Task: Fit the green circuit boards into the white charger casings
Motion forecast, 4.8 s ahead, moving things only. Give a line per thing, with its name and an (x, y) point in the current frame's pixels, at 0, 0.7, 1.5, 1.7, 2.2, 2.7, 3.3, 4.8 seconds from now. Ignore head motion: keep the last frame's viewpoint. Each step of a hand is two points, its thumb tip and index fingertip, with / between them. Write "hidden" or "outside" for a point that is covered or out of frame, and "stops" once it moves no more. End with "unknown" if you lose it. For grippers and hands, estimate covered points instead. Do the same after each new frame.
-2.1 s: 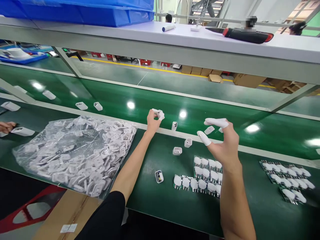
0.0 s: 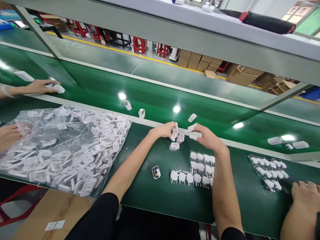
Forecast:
white charger casing: (192, 117) (191, 129) (190, 143) (188, 140) (188, 137) (188, 143) (186, 137) (183, 138)
white charger casing: (174, 146) (174, 146) (174, 146) (174, 146) (174, 146) (174, 146) (174, 146) (167, 136)
left hand: (172, 140)/(174, 131) (172, 141)/(175, 133) (174, 141)/(170, 134) (174, 140)/(170, 134) (174, 140)/(171, 132) (174, 142)/(170, 135) (172, 143)/(172, 134) (169, 126)/(169, 126)
right hand: (195, 137)/(187, 133) (192, 131)/(191, 123) (185, 143)/(188, 135) (185, 142)/(184, 137) (184, 138)/(186, 138) (190, 145)/(194, 140) (187, 143)/(190, 138) (180, 136)/(183, 138)

